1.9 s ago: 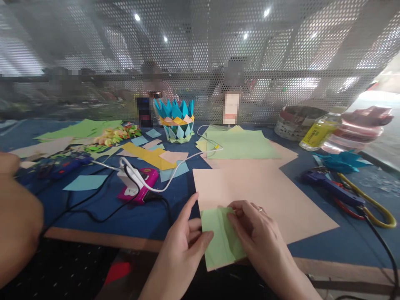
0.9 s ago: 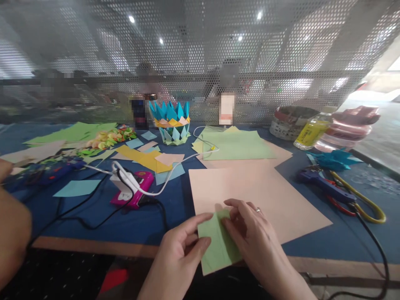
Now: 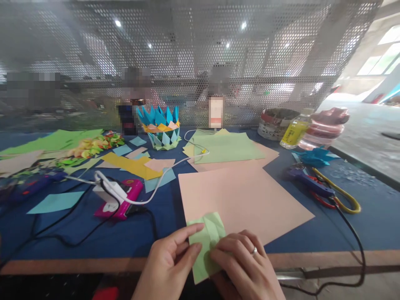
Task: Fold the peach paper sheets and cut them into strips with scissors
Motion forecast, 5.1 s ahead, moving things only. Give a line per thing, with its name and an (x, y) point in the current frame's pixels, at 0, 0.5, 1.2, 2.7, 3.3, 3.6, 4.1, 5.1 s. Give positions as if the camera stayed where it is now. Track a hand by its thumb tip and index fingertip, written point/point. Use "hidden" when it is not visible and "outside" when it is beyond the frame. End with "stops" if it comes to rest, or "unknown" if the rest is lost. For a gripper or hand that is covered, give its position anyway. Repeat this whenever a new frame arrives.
small green paper square: (208, 245) (207, 245) (207, 244) (210, 237) (209, 237) (209, 236) (209, 242) (211, 241)
left hand: (205, 240)/(207, 224) (205, 238)/(205, 223) (191, 234)/(182, 206) (198, 237)/(184, 208) (199, 238)/(185, 208) (197, 234)/(185, 208) (195, 234)/(184, 207) (194, 234)/(186, 208)
right hand: (216, 261)/(211, 255) (213, 271)/(214, 250) (217, 268)/(215, 248) (218, 258)/(215, 245) (221, 256)/(215, 244) (224, 255)/(217, 246) (206, 269)/(215, 242) (205, 258)/(213, 238)

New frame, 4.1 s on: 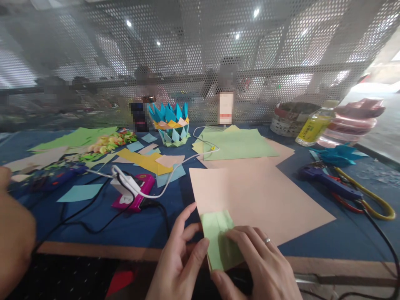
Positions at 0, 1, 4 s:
small green paper square: (221, 240) (223, 239) (288, 266)
large peach paper sheet: (251, 208) (253, 206) (240, 218)
left hand: (207, 231)/(195, 204) (206, 231)/(197, 204) (256, 269)/(278, 257)
right hand: (218, 267)/(227, 241) (217, 256)/(225, 237) (308, 275)/(287, 257)

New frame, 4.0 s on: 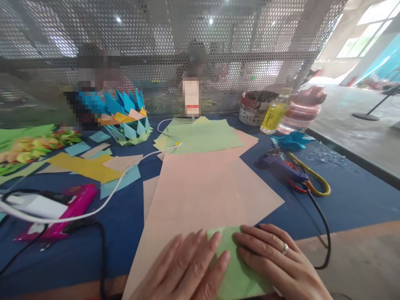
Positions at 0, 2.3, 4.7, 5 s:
small green paper square: (238, 263) (236, 238) hidden (218, 196)
large peach paper sheet: (195, 218) (197, 201) hidden (203, 227)
right hand: (256, 268)/(239, 252) (247, 246)/(247, 228) unknown

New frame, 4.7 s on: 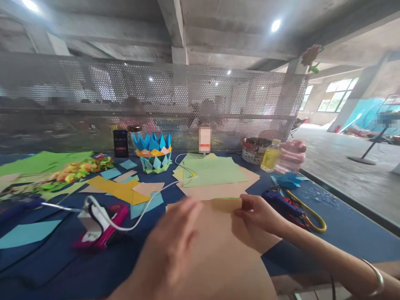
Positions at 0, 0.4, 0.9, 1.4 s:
small green paper square: hidden (230, 221) (233, 233) (235, 229)
large peach paper sheet: hidden (219, 248) (209, 247) (209, 248)
left hand: (192, 230)/(198, 204) (220, 255)/(228, 237) unknown

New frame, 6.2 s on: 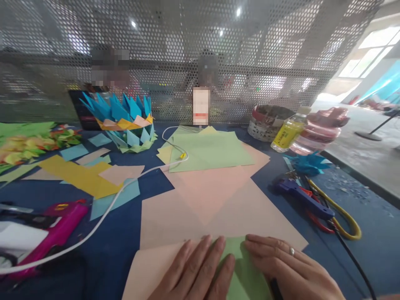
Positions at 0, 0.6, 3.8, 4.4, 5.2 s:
small green paper square: (242, 270) (231, 287) (242, 273) (237, 262) (242, 275)
large peach paper sheet: (191, 277) (181, 298) (196, 281) (189, 282) (194, 286)
right hand: (269, 275)/(250, 257) outside/(216, 266) (277, 266)/(253, 228) outside/(217, 257) outside/(256, 249)

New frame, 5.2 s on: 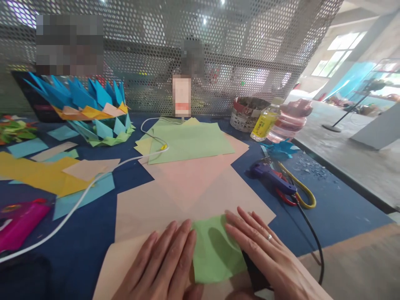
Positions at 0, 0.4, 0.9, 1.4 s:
right hand: (234, 280)/(228, 223) (229, 266)/(222, 230) (232, 249)/(220, 234) outside/(221, 244)

